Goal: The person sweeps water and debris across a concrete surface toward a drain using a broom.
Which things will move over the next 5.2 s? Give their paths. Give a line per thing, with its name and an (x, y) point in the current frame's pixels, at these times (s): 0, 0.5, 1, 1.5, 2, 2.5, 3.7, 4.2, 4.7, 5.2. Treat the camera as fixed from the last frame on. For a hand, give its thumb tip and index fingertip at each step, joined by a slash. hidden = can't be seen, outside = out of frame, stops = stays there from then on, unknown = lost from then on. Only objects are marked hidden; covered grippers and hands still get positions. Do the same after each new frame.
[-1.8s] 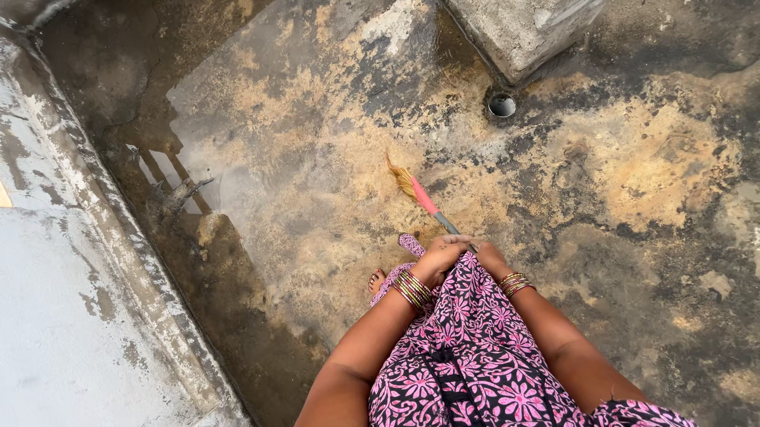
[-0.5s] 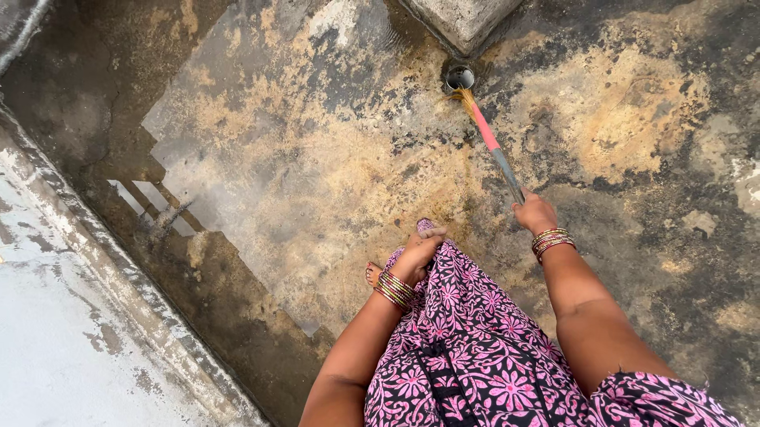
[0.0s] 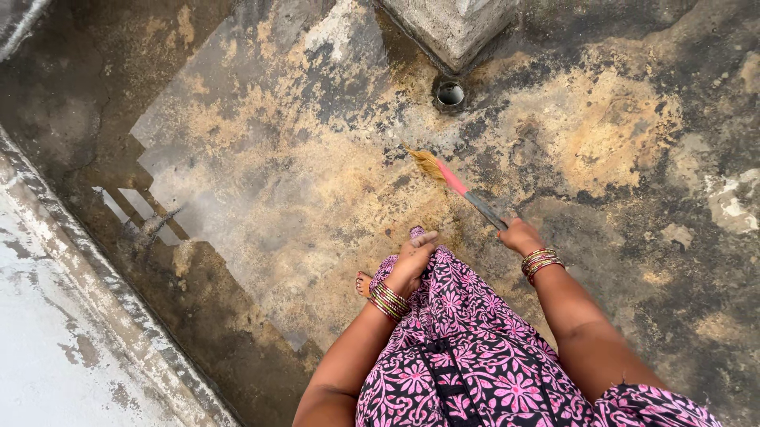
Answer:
grass broom with pink collar and metal handle: (461, 190) (522, 170) (485, 149) (530, 185) (525, 167) (550, 240) (493, 165) (540, 160) (534, 131) (512, 115)
left hand: (435, 246)/(440, 235) (425, 252)/(429, 238) (415, 257)/(419, 244) (421, 260)/(425, 247) (443, 252)/(448, 238) (441, 251)/(444, 230) (419, 257)/(424, 236) (418, 264)/(418, 242) (422, 258)/(421, 237) (414, 260)/(412, 239)
right hand: (497, 233)/(504, 223) (516, 227)/(522, 238) (489, 206)/(490, 210) (513, 229)/(517, 244) (526, 235)/(535, 238) (529, 285)/(535, 301) (503, 232)/(513, 229) (525, 208)/(529, 223) (543, 199)/(552, 201) (528, 169)/(541, 176)

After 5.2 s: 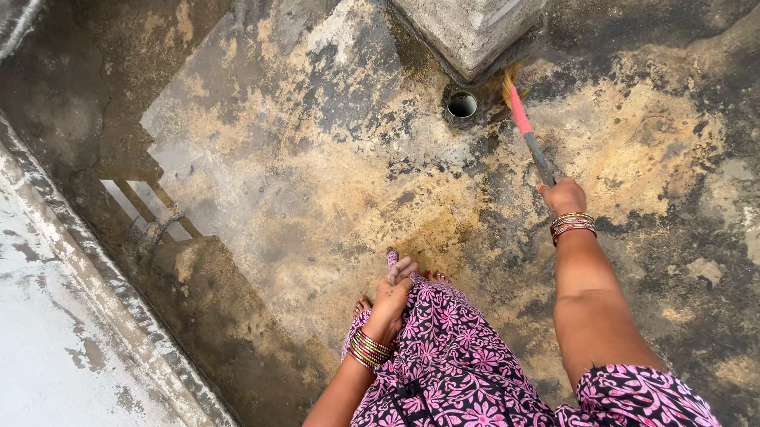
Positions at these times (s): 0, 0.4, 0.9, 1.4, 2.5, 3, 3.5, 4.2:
grass broom with pink collar and metal handle: (524, 128) (532, 146) (473, 150) (357, 217) (486, 211) (463, 170) (442, 227) (366, 220)
left hand: (411, 283)/(410, 259) (415, 274)/(415, 251) (397, 274)/(400, 249) (399, 279)/(401, 262) (402, 289)/(404, 267) (393, 293)/(396, 270) (398, 291)/(400, 268) (392, 294)/(392, 274)
right hand: (538, 186)/(552, 194) (548, 218)/(559, 213) (483, 203)/(488, 212) (398, 260)/(400, 262) (467, 250)/(467, 258) (456, 218)/(455, 222) (417, 249)/(418, 255) (394, 271)/(399, 273)

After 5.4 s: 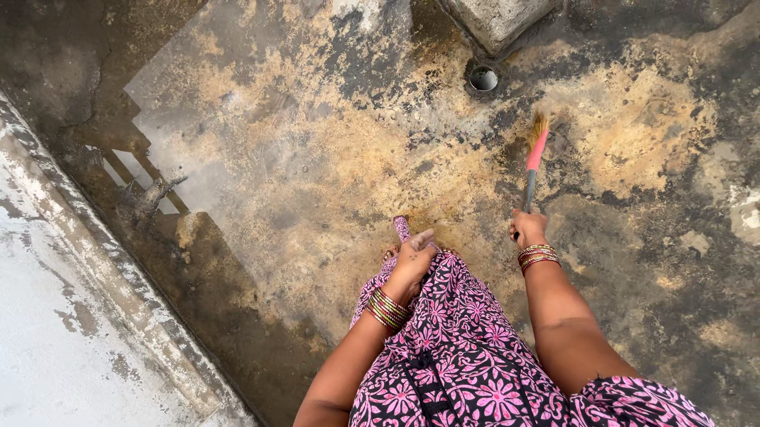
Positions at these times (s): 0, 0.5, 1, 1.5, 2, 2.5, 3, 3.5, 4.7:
grass broom with pink collar and metal handle: (532, 167) (502, 132) (497, 156) (431, 198) (435, 177) (378, 224) (349, 221) (341, 227) (381, 200)
left hand: (435, 248)/(433, 230) (451, 246)/(446, 226) (474, 245)/(469, 227) (483, 243)/(473, 222) (441, 284)/(431, 267) (418, 304)/(420, 278) (387, 336)/(396, 309) (382, 287)/(377, 270) (406, 255)/(408, 258)
right hand: (513, 208)/(513, 213) (509, 187)/(508, 189) (504, 199)/(506, 205) (472, 236)/(474, 235) (458, 228)/(462, 232) (417, 255)/(420, 257) (385, 283)/(388, 285) (381, 275)/(381, 278) (404, 259)/(399, 261)

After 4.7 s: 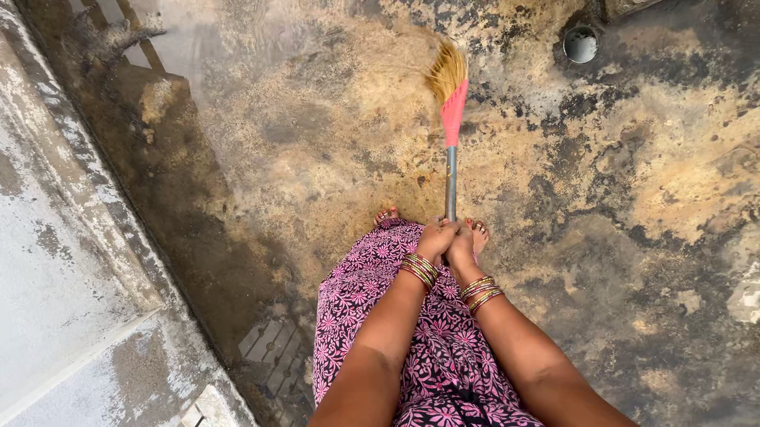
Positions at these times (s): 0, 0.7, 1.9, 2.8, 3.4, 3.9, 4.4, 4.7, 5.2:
grass broom with pink collar and metal handle: (451, 141) (421, 155) (355, 181) (421, 139) (347, 163) (467, 142) (511, 135) (417, 119) (291, 171)
left hand: (457, 222)/(452, 221) (457, 214)/(451, 205) (396, 229)/(392, 222) (417, 224)/(416, 212) (385, 227)/(388, 219) (447, 225)/(453, 220) (461, 229)/(467, 223) (401, 214)/(411, 206) (348, 215)/(340, 206)
right hand: (449, 222)/(441, 221) (456, 230)/(452, 229) (397, 243)/(395, 248) (415, 239)/(417, 234) (386, 235)/(385, 227) (453, 224)/(450, 221) (474, 220)/(471, 222) (417, 225)/(421, 209) (342, 221)/(339, 204)

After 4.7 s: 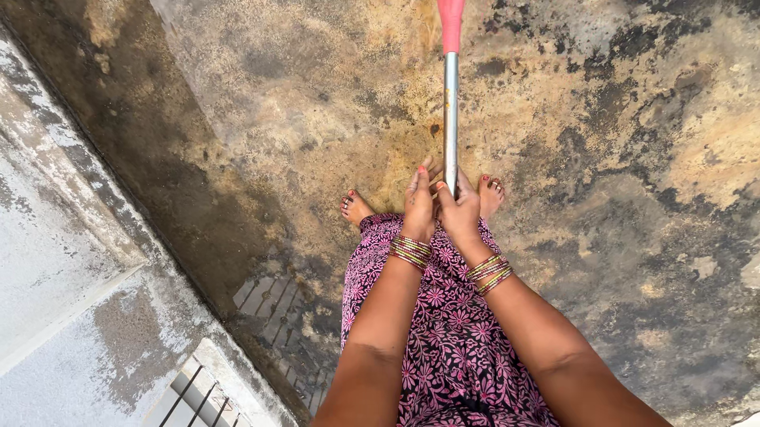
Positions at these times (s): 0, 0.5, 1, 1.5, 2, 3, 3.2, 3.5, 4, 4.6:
grass broom with pink collar and metal handle: (451, 50) (290, 109) (373, 32) (521, 31) (687, 84) outside outside outside outside (708, 89)
left hand: (421, 169)/(431, 159) (357, 165)/(346, 154) (391, 131)/(386, 121) (478, 142)/(480, 133) (585, 191)/(576, 179) (685, 229)/(662, 201) (754, 241)/(730, 210) outside/(745, 198) (685, 214)/(671, 199) (654, 208)/(616, 185)
right hand: (440, 184)/(446, 164) (351, 174)/(347, 152) (386, 130)/(393, 109) (483, 127)/(498, 114) (596, 188)/(611, 179) (692, 203)/(698, 194) (738, 165)/(733, 164) (738, 159)/(751, 151) (702, 194)/(717, 190) (613, 205)/(622, 207)

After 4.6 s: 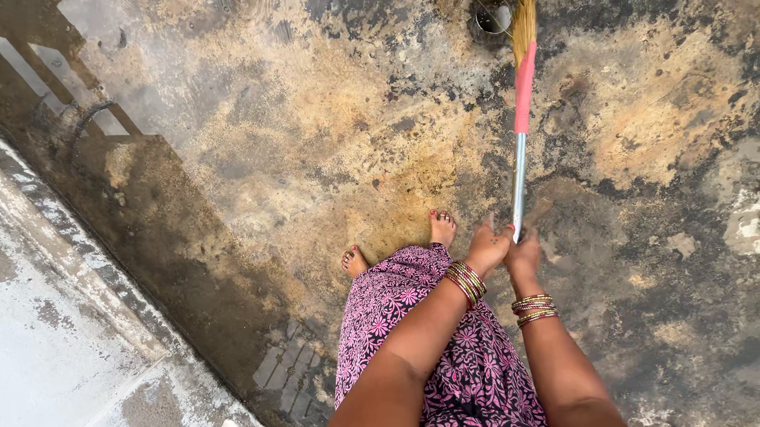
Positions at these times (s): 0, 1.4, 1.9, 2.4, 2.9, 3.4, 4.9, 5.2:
grass broom with pink collar and metal handle: (521, 127) (368, 139) (354, 175) (463, 140) (503, 156) (390, 127) (403, 143) (436, 137)
left hand: (509, 231)/(488, 218) (391, 239)/(381, 229) (404, 237)/(405, 234) (472, 231)/(462, 227) (485, 221)/(483, 225) (420, 224)/(418, 212) (428, 226)/(414, 216) (438, 238)/(432, 229)
right hand: (503, 232)/(519, 230) (388, 221)/(389, 235) (395, 231)/(401, 233) (461, 215)/(449, 218) (493, 208)/(474, 213) (411, 208)/(414, 220) (416, 218)/(413, 227) (431, 227)/(429, 235)

